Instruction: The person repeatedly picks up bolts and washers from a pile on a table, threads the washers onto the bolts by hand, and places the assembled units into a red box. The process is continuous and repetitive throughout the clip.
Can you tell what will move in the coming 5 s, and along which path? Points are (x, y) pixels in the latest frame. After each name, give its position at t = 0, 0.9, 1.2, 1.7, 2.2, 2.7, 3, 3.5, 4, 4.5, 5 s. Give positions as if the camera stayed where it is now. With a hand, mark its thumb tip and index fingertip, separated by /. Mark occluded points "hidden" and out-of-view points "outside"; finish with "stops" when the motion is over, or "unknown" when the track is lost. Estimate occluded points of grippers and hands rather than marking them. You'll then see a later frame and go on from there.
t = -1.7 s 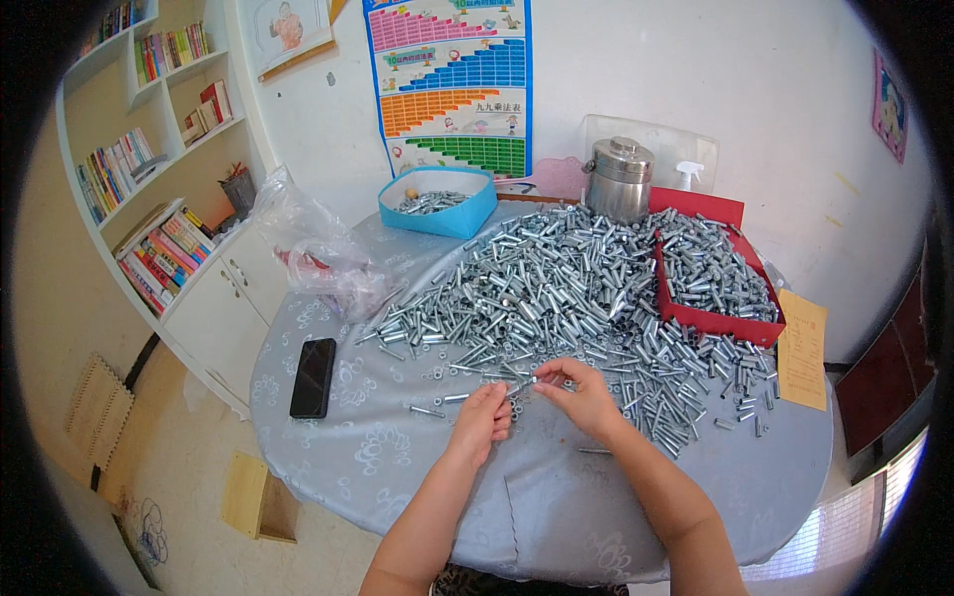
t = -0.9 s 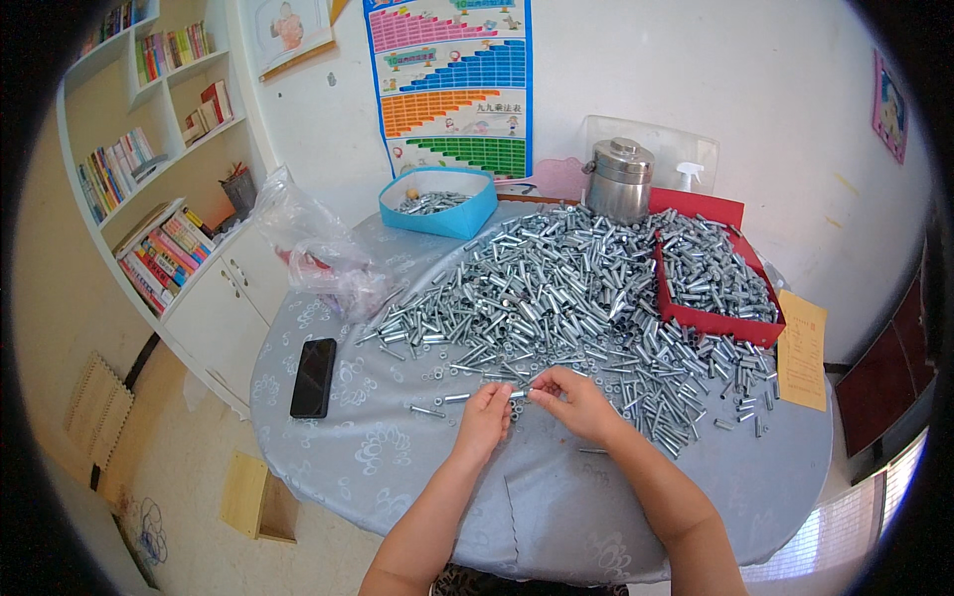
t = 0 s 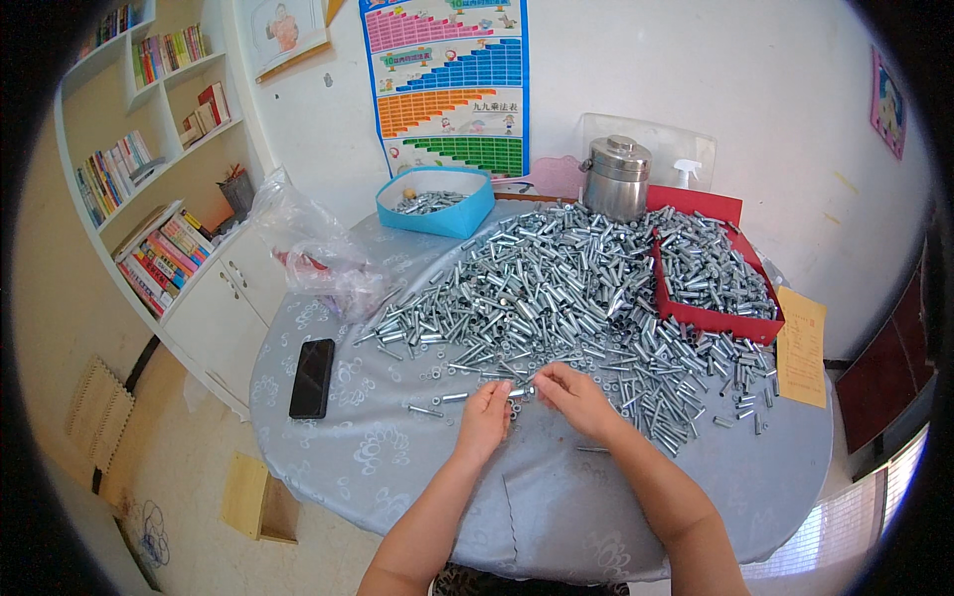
silver sleeved bolt with nut: (520, 392) (515, 390) (524, 388) (715, 263) hidden hidden hidden hidden hidden hidden hidden
silver expansion bolt: hidden hidden hidden hidden hidden hidden hidden (568, 358) (553, 401) (558, 410) (550, 411)
left hand: (506, 383)/(515, 393) (501, 381)/(510, 392) (517, 387)/(520, 388) (493, 377)/(492, 368) (486, 381)/(486, 377) (553, 388)/(553, 383) (586, 358)/(587, 354) (569, 365)/(565, 357) (541, 404)/(543, 396) (549, 418)/(546, 408) (554, 418)/(546, 391)
right hand: (537, 380)/(538, 394) (540, 378)/(531, 388) (535, 385)/(525, 382) (706, 265)/(707, 259) (614, 402)/(620, 395) (617, 383)/(624, 380) (632, 360)/(637, 357) (624, 357)/(628, 344) (593, 388)/(599, 373) (584, 402)/(587, 388) (580, 409)/(575, 397)

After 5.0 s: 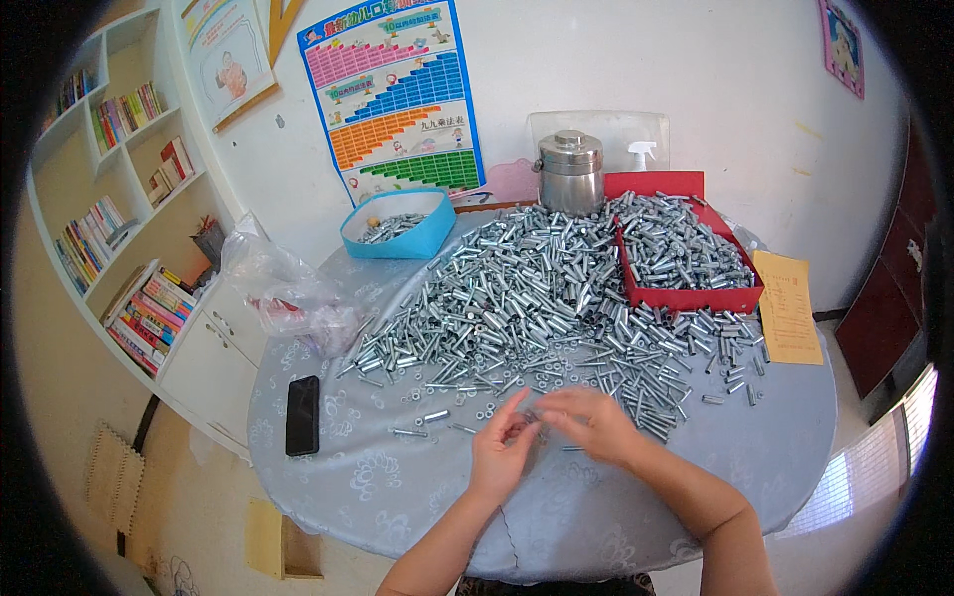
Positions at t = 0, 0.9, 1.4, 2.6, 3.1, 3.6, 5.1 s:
silver expansion bolt: (529, 416) (457, 393) (471, 395) (512, 406) (521, 408) stops
left hand: (536, 422)/(524, 397) (465, 394)/(452, 383) (478, 396)/(465, 384) (496, 403)/(496, 403) (505, 406)/(509, 408) stops
right hand: (558, 410)/(552, 399) (539, 420)/(532, 387) (574, 376)/(569, 367) (546, 404)/(542, 400) (546, 407)/(537, 396) (551, 397)/(545, 382) (568, 410)/(569, 398)

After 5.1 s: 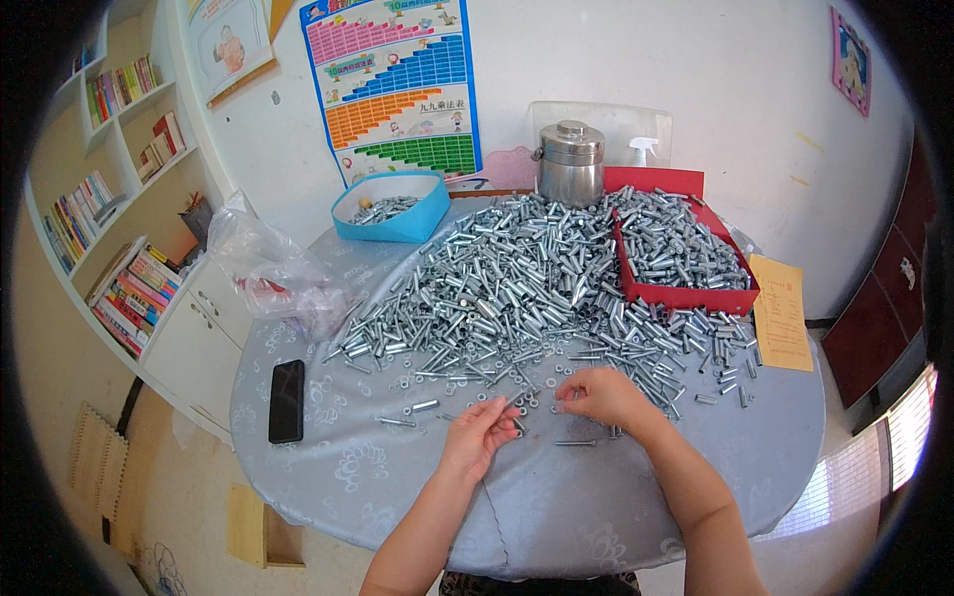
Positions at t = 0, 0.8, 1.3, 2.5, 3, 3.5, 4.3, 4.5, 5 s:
silver expansion bolt: (514, 398) (519, 401) (512, 397) (564, 366) (700, 242) hidden hidden hidden hidden
silver expansion bolt: hidden hidden hidden hidden (513, 418) (516, 428) (499, 400) (500, 388) (511, 393)
silver metal sleeve: hidden hidden hidden hidden hidden hidden (569, 315) (555, 349) (531, 386)
small silver nut: (559, 396) (537, 392) (528, 390) hidden hidden hidden hidden hidden hidden
left hand: (497, 401)/(505, 404) (500, 402)/(505, 406) (494, 397)/(498, 401) (507, 399)/(501, 376) (493, 400)/(495, 392) (514, 429)/(524, 423) (494, 395)/(494, 381) (483, 392)/(483, 384) (493, 397)/(496, 391)
right hand: (560, 404)/(560, 392) (546, 398)/(541, 385) (550, 381)/(543, 402) (570, 353)/(564, 357) (692, 242)/(696, 234) (602, 322)/(595, 312) (562, 341)/(561, 318) (555, 364)/(548, 340) (533, 395)/(534, 378)

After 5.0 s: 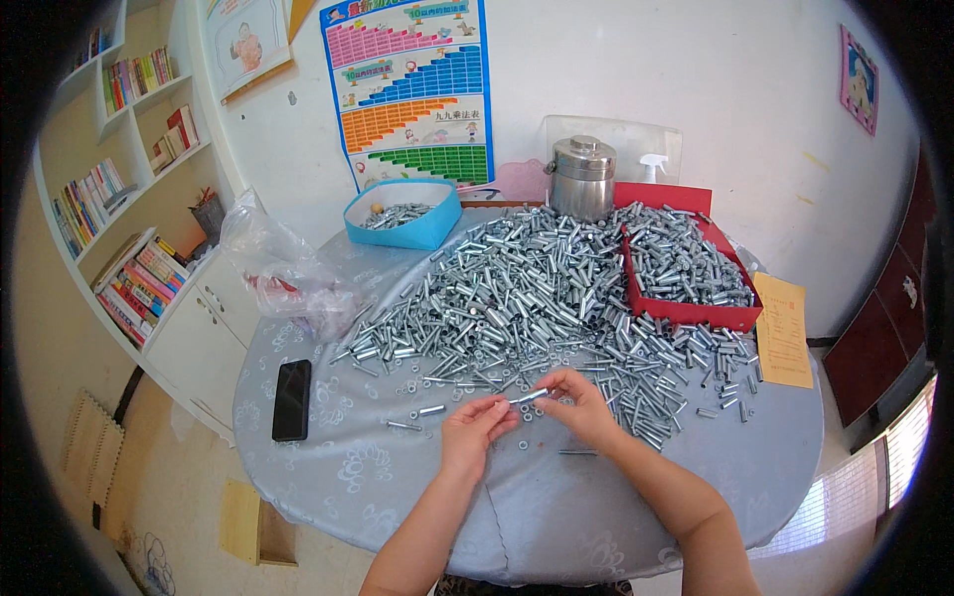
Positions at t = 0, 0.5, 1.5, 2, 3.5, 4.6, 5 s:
silver metal sleeve: (537, 395) (514, 393) (522, 405) (516, 401) (508, 396) (525, 406) (523, 404)
right hand: (539, 404)/(540, 387) (567, 377)/(565, 368) (544, 400)/(534, 388) (558, 398)/(557, 388) (545, 415)/(547, 405) (546, 405)/(546, 397) (546, 399)/(544, 397)

